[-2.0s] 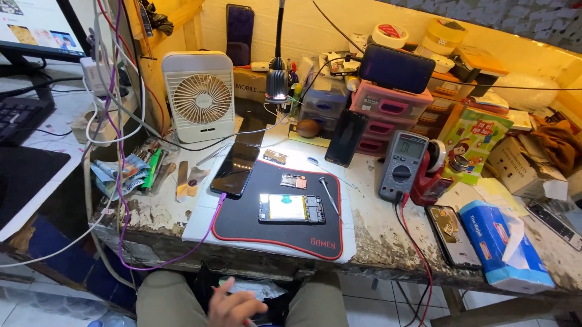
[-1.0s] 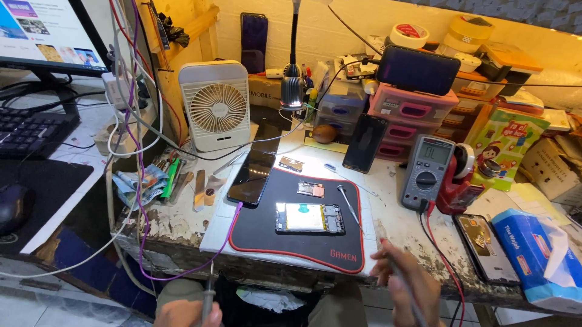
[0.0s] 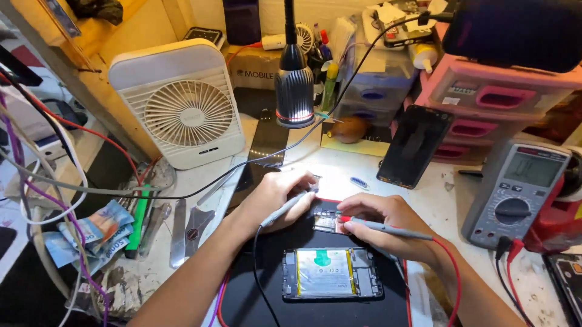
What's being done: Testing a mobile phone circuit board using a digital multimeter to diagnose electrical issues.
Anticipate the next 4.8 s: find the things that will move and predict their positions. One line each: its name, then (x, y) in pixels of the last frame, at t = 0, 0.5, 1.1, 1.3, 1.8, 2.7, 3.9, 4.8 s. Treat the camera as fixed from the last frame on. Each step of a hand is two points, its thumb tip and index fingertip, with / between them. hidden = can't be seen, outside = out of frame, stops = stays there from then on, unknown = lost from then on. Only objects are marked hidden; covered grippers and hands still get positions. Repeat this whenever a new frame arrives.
grey multimeter probe with red lead: (387, 229) (380, 233) (374, 236) (373, 237) (372, 236) (373, 235) (371, 238) (367, 247)
grey multimeter probe with black lead: (286, 208) (286, 220) (289, 225) (290, 226) (290, 228) (292, 230) (285, 234) (289, 231)
left hand: (311, 196)/(314, 190) (317, 223)/(314, 219) (318, 226)/(315, 223) (320, 227)/(315, 223) (321, 227)/(315, 227) (320, 227)/(308, 228) (316, 230)/(320, 228) (313, 212)/(319, 207)
right hand: (349, 224)/(337, 216) (340, 224)/(332, 225) (337, 226)/(328, 222) (337, 227)/(327, 222) (336, 227)/(328, 221) (336, 225)/(327, 221) (340, 227)/(333, 220) (343, 231)/(345, 215)

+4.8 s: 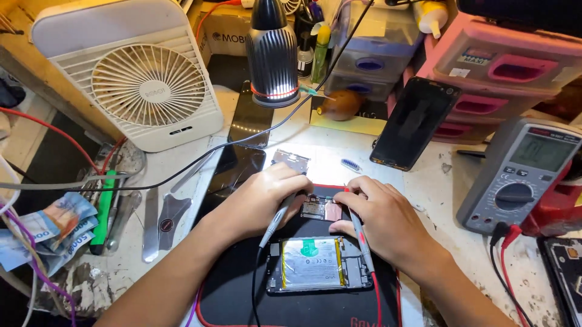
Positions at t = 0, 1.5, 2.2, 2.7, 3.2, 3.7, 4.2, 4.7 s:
grey multimeter probe with red lead: (360, 234) (368, 224) (371, 226) (372, 223) (369, 225) stops
grey multimeter probe with black lead: (276, 221) (271, 235) (272, 221) (268, 212) (275, 213) stops
left hand: (302, 200)/(308, 194) (295, 221)/(300, 213) (305, 191)/(307, 191) (304, 215)/(307, 213) (307, 217)/(308, 215) stops
right hand: (335, 218)/(337, 200) (344, 195)/(343, 184) (338, 208)/(333, 192) (338, 217)/(324, 213) (336, 219)/(321, 213) (335, 222)/(320, 214) stops

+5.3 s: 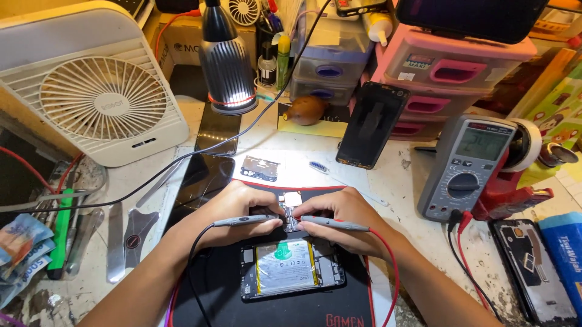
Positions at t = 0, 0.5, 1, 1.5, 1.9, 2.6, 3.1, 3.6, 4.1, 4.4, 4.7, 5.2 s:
grey multimeter probe with red lead: (332, 223) (327, 225) (327, 225) (327, 226) (334, 226) (337, 219) (322, 231) (319, 231) (320, 233) (353, 224) (362, 221) (376, 215)
grey multimeter probe with black lead: (245, 220) (248, 218) (248, 218) (246, 219) (243, 221) (243, 218) (242, 214) (238, 212) (236, 211) (240, 209) (238, 204) (243, 207)
left hand: (279, 221)/(281, 219) (277, 224)/(279, 220) (277, 225)/(279, 220) (278, 221)/(280, 219) (278, 220)/(283, 219) (273, 214)/(276, 211) (265, 194)/(277, 187) (259, 193)/(277, 188) (263, 193)/(276, 188) (264, 196)/(275, 189) (264, 188)/(271, 182) (266, 192)/(272, 186)
right hand: (302, 223)/(290, 215) (296, 220)/(289, 220) (297, 222)/(289, 219) (299, 222)/(289, 216) (301, 224)/(291, 218) (310, 204)/(299, 196) (300, 224)/(299, 193) (298, 233)/(295, 182) (300, 227)/(298, 179) (357, 192)/(338, 189) (345, 196)/(329, 185) (301, 227)/(301, 193)

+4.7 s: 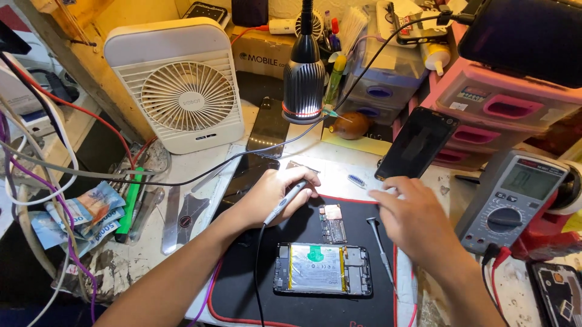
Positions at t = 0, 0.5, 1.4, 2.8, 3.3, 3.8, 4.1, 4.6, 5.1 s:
grey multimeter probe with red lead: (399, 239) (413, 241) stops
grey multimeter probe with black lead: (285, 203) (287, 207) (286, 207) (278, 201) (279, 199) (275, 190) (276, 191) (279, 196) (281, 202)
phone circuit board: (333, 223) (333, 223) (344, 196) (330, 202) (327, 207) (326, 207) (327, 207) (336, 190) (339, 197)
left hand: (310, 192)/(317, 187) (310, 195)/(316, 192) (318, 195)/(322, 202) (321, 200)/(307, 207) (324, 203)/(311, 211) (320, 201)/(305, 205) (322, 201)/(309, 208) (323, 195)/(314, 202) (325, 204)/(317, 206)
right hand: (382, 212)/(367, 199) (335, 235)/(338, 202) (359, 208)/(365, 202) (346, 214)/(345, 209) (340, 219)/(338, 210) (342, 219)/(339, 211) (342, 219)/(338, 212) (360, 206)/(361, 191) (363, 198)/(359, 192)

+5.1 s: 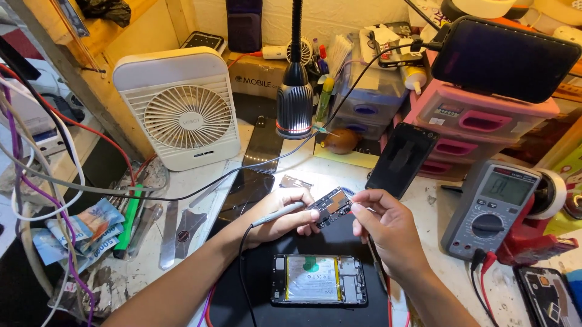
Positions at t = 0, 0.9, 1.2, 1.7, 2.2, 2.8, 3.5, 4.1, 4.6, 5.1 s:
grey multimeter probe with black lead: (277, 213) (272, 201) (274, 201) (273, 204) (275, 205) (277, 214) (272, 210) stops
phone circuit board: (331, 206) (315, 187) (315, 188) (316, 191) (323, 196) (332, 203) (333, 210) (332, 206) (331, 207) (329, 211)
left hand: (319, 214)/(311, 217) (306, 191)/(305, 199) (307, 193)/(304, 203) (308, 195)/(305, 205) (311, 199)/(311, 207) (315, 209)/(317, 214) (315, 207)/(317, 216) (310, 208)/(319, 202) (313, 208)/(317, 201) (315, 205)/(320, 203)
right hand: (354, 207)/(351, 203) (325, 249)/(321, 248) (314, 278)/(306, 274) (313, 275)/(316, 277) (349, 219)/(346, 217) (354, 211)/(351, 206) (355, 211)/(350, 209) (356, 213)/(348, 208) (354, 220)/(351, 213) (352, 218)/(349, 211)

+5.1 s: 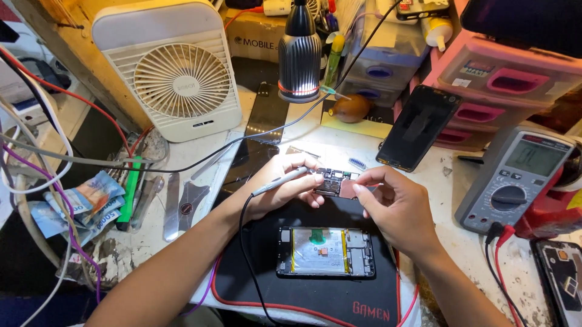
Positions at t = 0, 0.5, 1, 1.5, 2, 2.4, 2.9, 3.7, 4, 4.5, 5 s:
grey multimeter probe with black lead: (279, 181) (288, 190) (293, 196) (295, 196) (291, 193) (291, 196) (290, 194) (287, 195) (287, 196) (284, 192) (278, 194)
phone circuit board: (336, 183) (334, 188) (334, 191) (339, 194) (337, 201) (335, 201) (336, 200) (335, 202) (335, 205) (340, 196) (340, 181)
left hand: (321, 178)/(326, 175) (330, 187)/(333, 184) (335, 193)/(337, 189) (334, 193)/(337, 190) (329, 188)/(335, 187) (327, 186)/(334, 190) (325, 184)/(333, 187) (327, 184)/(334, 187) (326, 183)/(332, 186) (324, 177)/(333, 177) (322, 180)/(327, 174)
right hand: (361, 191)/(358, 184) (343, 189)/(343, 185) (341, 190)/(342, 190) (348, 188)/(346, 191) (348, 191)/(345, 192) (349, 190)/(346, 190) (345, 192)/(345, 188) (346, 190)/(339, 188) (348, 188)/(336, 187) (353, 183)/(341, 181) (362, 186)/(358, 173)

